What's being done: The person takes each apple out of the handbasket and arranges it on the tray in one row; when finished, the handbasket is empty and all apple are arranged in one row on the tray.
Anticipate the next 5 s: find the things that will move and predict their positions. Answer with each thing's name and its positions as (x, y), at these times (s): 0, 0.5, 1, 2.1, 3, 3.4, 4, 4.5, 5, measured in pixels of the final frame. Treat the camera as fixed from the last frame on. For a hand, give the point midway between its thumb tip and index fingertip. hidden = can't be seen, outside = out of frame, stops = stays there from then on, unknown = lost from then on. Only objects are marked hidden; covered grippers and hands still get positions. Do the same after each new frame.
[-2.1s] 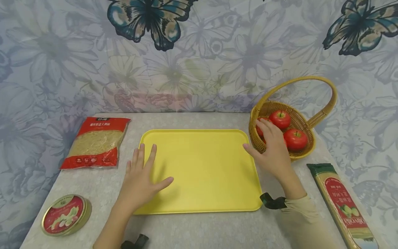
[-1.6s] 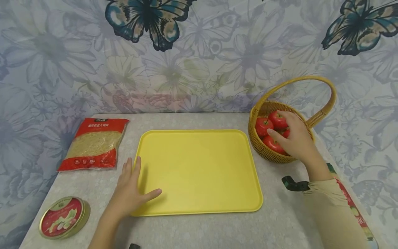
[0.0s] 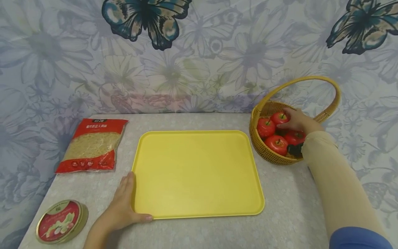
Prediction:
red apple: (280, 120) (281, 121) (286, 118) (244, 133) (158, 148) (148, 149) stops
right hand: (274, 117) (275, 121) (279, 117) (237, 133) (151, 147) (141, 148) (142, 145) (161, 140) (211, 138)

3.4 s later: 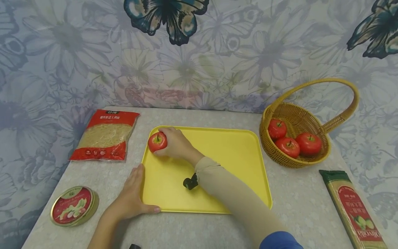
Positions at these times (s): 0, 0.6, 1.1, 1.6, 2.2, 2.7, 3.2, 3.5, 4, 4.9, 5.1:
red apple: (277, 129) (277, 129) (277, 129) (277, 129) (277, 129) (277, 129) (277, 127) (276, 126) (276, 127) (293, 127) (287, 132)
right hand: (152, 141) (153, 138) (173, 133) (223, 135) (272, 128) (276, 120) (271, 123) (269, 125) (268, 126) (284, 124) (278, 130)

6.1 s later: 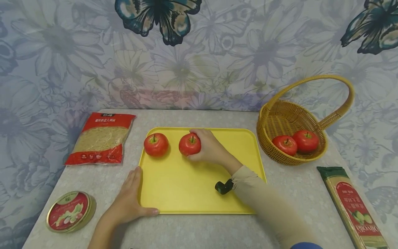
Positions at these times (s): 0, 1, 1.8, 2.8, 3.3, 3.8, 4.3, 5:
red apple: (285, 145) (285, 145) (285, 145) (285, 145) (285, 145) (284, 143) (282, 140) (286, 132)
right hand: (184, 144) (176, 144) (182, 144) (284, 135) (282, 139) (279, 142) (276, 138) (277, 132)

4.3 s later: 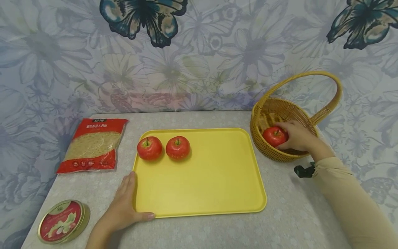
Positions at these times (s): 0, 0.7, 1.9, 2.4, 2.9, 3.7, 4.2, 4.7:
red apple: (275, 137) (278, 129) (213, 146) (209, 146) stops
right hand: (269, 136) (269, 130) (207, 146) (202, 146) (199, 146) (198, 145) (203, 144) (249, 135)

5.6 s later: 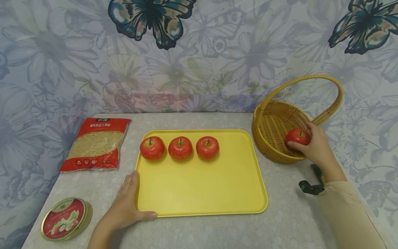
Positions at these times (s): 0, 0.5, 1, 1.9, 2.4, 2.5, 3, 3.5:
red apple: (298, 139) (298, 139) (296, 139) (293, 138) (290, 132) (287, 131) (246, 146) (237, 147)
right hand: (292, 131) (292, 132) (287, 136) (286, 137) (283, 130) (278, 130) (238, 146) (230, 145)

